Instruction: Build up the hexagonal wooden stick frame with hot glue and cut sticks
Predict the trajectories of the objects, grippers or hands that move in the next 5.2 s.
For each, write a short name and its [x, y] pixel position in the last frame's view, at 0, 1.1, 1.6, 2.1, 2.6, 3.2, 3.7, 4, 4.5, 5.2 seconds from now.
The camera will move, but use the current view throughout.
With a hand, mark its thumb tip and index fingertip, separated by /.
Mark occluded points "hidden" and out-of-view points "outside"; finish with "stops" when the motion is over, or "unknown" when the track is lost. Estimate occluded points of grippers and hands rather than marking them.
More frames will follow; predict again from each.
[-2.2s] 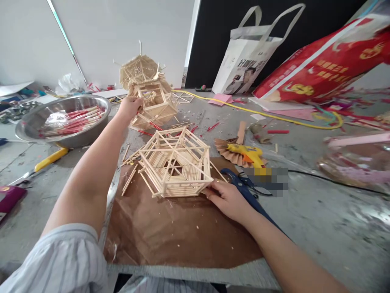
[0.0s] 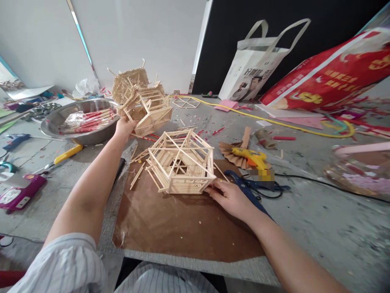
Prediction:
wooden stick pagoda model: [141, 102] [141, 101] [141, 101] [141, 102] [141, 103] [149, 99] [149, 99] [149, 99] [153, 94] [154, 96]

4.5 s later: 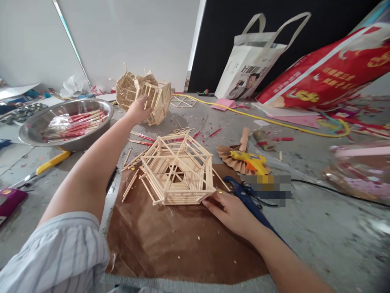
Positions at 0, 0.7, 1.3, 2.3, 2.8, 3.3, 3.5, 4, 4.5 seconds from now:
wooden stick pagoda model: [145, 96] [146, 98] [152, 99] [152, 98] [151, 98] [154, 98] [155, 97] [162, 100] [151, 97]
left hand: [151, 111]/[152, 100] [152, 117]/[145, 103] [146, 129]/[143, 120] [143, 135]/[146, 127] [147, 134]/[150, 130] [146, 140]/[155, 132] [147, 140]/[154, 132] [148, 142]/[152, 137] [144, 134]/[145, 134]

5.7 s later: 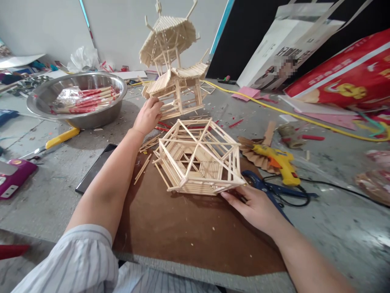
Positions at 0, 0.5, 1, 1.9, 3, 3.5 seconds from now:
wooden stick pagoda model: [172, 69] [177, 70] [182, 77] [177, 70] [155, 79] [153, 77]
left hand: [161, 115]/[164, 105] [161, 119]/[163, 109] [161, 123]/[167, 111] [159, 115]/[161, 103] [148, 105]/[146, 99] [129, 92]/[137, 97]

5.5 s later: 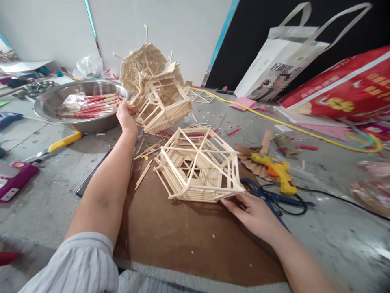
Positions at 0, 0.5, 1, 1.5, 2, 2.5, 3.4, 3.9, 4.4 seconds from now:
wooden stick pagoda model: hidden hidden [156, 87] [154, 86] [157, 83] [156, 87] [163, 84] stops
right hand: [224, 200]/[219, 199] [244, 203]/[239, 190] [198, 120]/[197, 103] [166, 114]/[171, 112] [170, 114]/[166, 118] [171, 119]/[167, 122] [169, 119]/[167, 121] [168, 127]/[167, 128] [227, 241]/[203, 233]

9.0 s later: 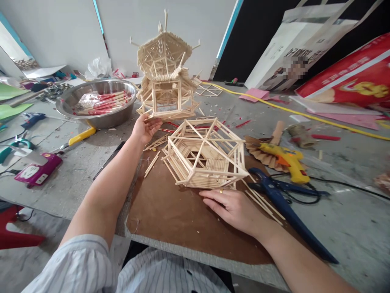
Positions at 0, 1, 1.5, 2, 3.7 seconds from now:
left hand: [149, 116]/[157, 114] [150, 117]/[155, 114] [152, 121]/[154, 117] [149, 121]/[150, 115] [154, 114]/[151, 109]

